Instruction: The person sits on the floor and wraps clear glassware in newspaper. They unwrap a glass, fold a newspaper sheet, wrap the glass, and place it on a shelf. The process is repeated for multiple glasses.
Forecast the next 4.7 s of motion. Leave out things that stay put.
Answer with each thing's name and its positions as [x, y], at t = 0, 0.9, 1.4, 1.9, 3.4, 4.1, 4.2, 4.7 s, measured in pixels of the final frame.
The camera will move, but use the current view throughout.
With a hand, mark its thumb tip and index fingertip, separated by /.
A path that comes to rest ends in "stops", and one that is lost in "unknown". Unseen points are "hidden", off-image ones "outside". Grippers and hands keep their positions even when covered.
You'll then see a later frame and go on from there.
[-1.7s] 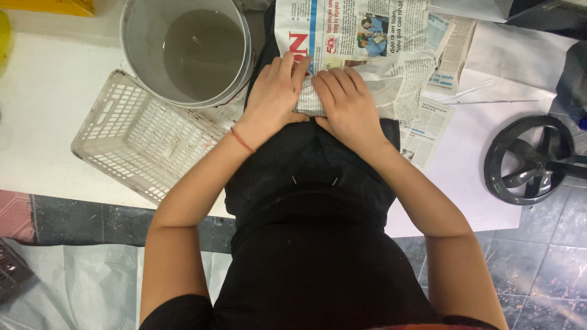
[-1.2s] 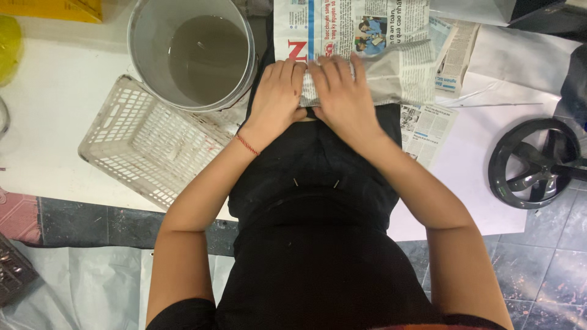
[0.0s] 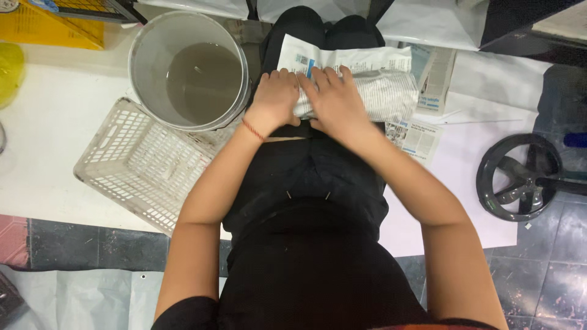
newspaper-wrapped glass bundle: [330, 94] [328, 95] [321, 74] [333, 103] [355, 112] [382, 207] [389, 209] [392, 198]
left hand: [293, 122]/[291, 84] [300, 105]/[305, 61] [331, 120]/[311, 72] [342, 146]/[344, 124] [346, 184]/[340, 128] [353, 186]/[345, 138] [337, 192]/[340, 134] [363, 245]/[360, 184]
right hand: [313, 124]/[303, 76] [317, 120]/[311, 74] [345, 134]/[384, 101] [359, 139]/[371, 129] [383, 124]/[411, 109] [379, 183]/[407, 146] [378, 184]/[402, 146] [366, 181]/[374, 147]

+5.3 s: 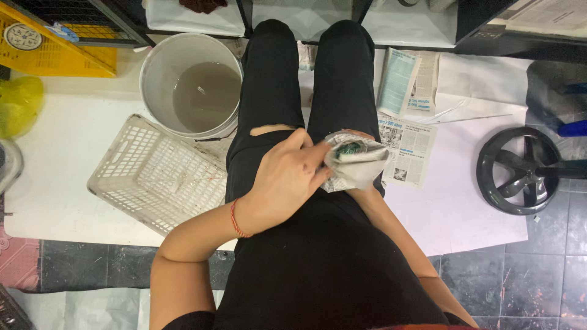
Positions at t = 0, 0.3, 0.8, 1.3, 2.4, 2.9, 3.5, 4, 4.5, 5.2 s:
newspaper-wrapped glass bundle: [353, 162] [355, 163] [342, 160] [343, 148] [332, 155] [326, 154] [396, 92] outside outside outside
left hand: [331, 172]/[330, 150] [336, 169]/[348, 156] [342, 201]/[325, 178] [329, 156]/[331, 153] [321, 144]/[351, 137] [326, 143]/[344, 139] [374, 69]/[399, 30] [384, 3]/[384, 13] outside [372, 25]/[376, 30]
right hand: [333, 153]/[347, 130] [326, 154]/[344, 131] [321, 162]/[345, 134] [313, 168]/[343, 130] [311, 173]/[334, 126] [308, 175]/[326, 122] [354, 118]/[381, 93] [401, 11]/[432, 2] [391, 13]/[429, 2] [380, 11]/outside

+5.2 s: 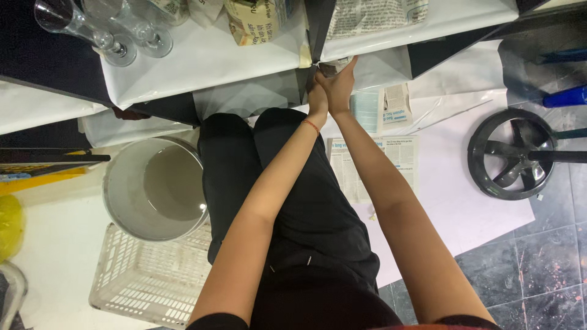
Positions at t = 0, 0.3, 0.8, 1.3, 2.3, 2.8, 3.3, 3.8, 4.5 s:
newspaper-wrapped glass bundle: [334, 66] [332, 69] [318, 74] stops
newspaper strip: hidden hidden hidden hidden hidden hidden [229, 94] [219, 133] [201, 189]
left hand: [315, 73]/[322, 72] [317, 75]/[322, 72] [320, 82]/[327, 77] [259, 111]/[265, 109] [218, 83]/[225, 84] [212, 72]/[218, 74] [221, 98]/[233, 86] [191, 134]/[214, 113] [190, 231]/[133, 189]
right hand: [315, 70]/[354, 47] [318, 69]/[356, 47] [322, 85]/[360, 58] [254, 121]/[256, 102] [258, 86]/[257, 75] [245, 93]/[242, 86] [241, 96]/[242, 90] [252, 150]/[251, 157] [241, 196]/[252, 164]

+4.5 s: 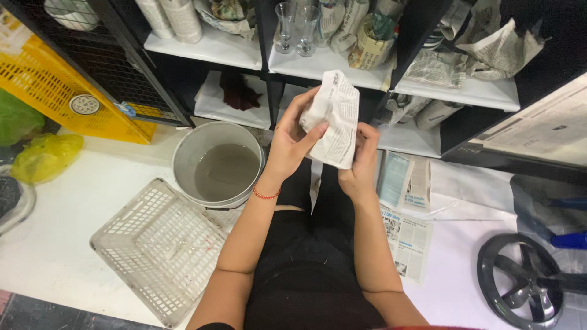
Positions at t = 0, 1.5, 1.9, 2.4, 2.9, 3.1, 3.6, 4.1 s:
newspaper strip: [332, 119] [289, 134] [265, 124] [242, 137] [274, 140] [261, 154] [255, 160] [209, 115]
torn-off newspaper piece: hidden [379, 134] [390, 133] [391, 150] [411, 155] [402, 160] [401, 155] [400, 155]
left hand: [325, 130]/[319, 91] [263, 130]/[243, 103] [237, 120]/[224, 103] [187, 124]/[160, 114] [264, 163]/[292, 133] [314, 158]/[298, 132] [292, 146]/[291, 134] [253, 142]/[253, 137]
right hand: [337, 147]/[357, 125] [419, 142]/[417, 129] [434, 145]/[434, 134] [441, 148]/[441, 136] [454, 155]/[467, 152] [449, 157]/[464, 154] stops

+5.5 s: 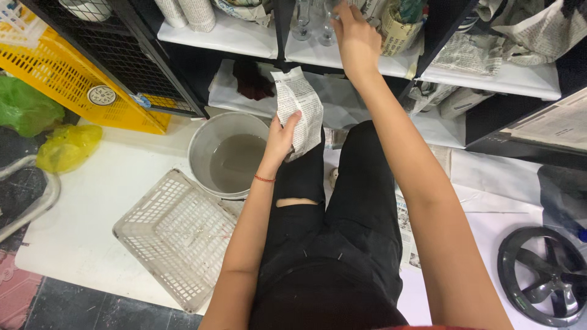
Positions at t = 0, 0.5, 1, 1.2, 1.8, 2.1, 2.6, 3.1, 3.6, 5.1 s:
newspaper strip: [299, 112] [313, 127] [327, 157] [327, 164] [319, 205] [323, 199] [327, 204] [327, 207] [316, 204] [337, 208]
clear footed glass: [329, 22] [339, 108] [363, 132] [370, 148] [345, 163] [359, 167] [359, 176] [368, 183] [377, 186] [389, 204]
left hand: [297, 114]/[297, 106] [315, 148]/[306, 124] [321, 174]/[326, 145] [321, 174]/[328, 143] [332, 168]/[340, 149] [333, 169]/[343, 154] [334, 179]/[343, 166] [335, 190]/[338, 159] [321, 187]/[333, 156] [337, 208]/[349, 197]
right hand: [333, 21]/[337, 11] [358, 106]/[356, 111] [387, 122]/[384, 126] [393, 135]/[399, 136] [336, 171]/[342, 149] [356, 181]/[379, 138] [358, 184]/[369, 162] [357, 190]/[380, 168] [362, 195]/[375, 163] [405, 226]/[382, 184]

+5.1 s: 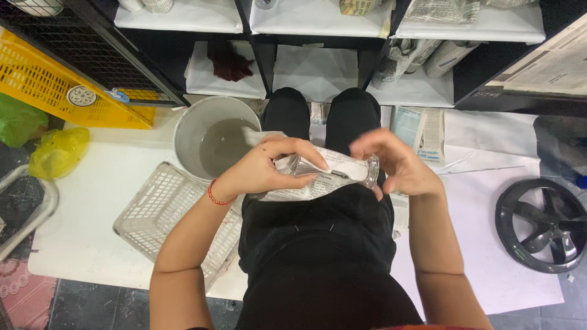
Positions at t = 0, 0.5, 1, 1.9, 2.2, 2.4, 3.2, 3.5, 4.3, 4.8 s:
newspaper strip: [312, 182] [302, 170] [303, 155] [310, 183] [308, 160] [312, 150] [323, 171] [317, 171] [321, 181] [326, 171]
clear footed glass: [338, 167] [337, 154] [355, 119] [354, 130] [348, 141] [345, 140] [342, 146] [339, 145] [339, 160] [341, 161]
left hand: [312, 182]/[322, 169] [293, 160]/[318, 117] [272, 159]/[286, 164] [271, 139]/[308, 152] [295, 156]/[310, 128] [316, 155]/[328, 130] [334, 155]/[337, 130] [327, 153]/[326, 138] [318, 175]/[326, 147] [334, 161]/[328, 138]
right hand: [383, 193]/[357, 152] [350, 157]/[346, 145] [358, 132]/[373, 118] [357, 145]/[372, 128] [357, 151]/[369, 133] [361, 145]/[363, 124] [385, 132]/[374, 111] [372, 151]/[367, 116] [359, 184]/[363, 163] [362, 187]/[361, 178]

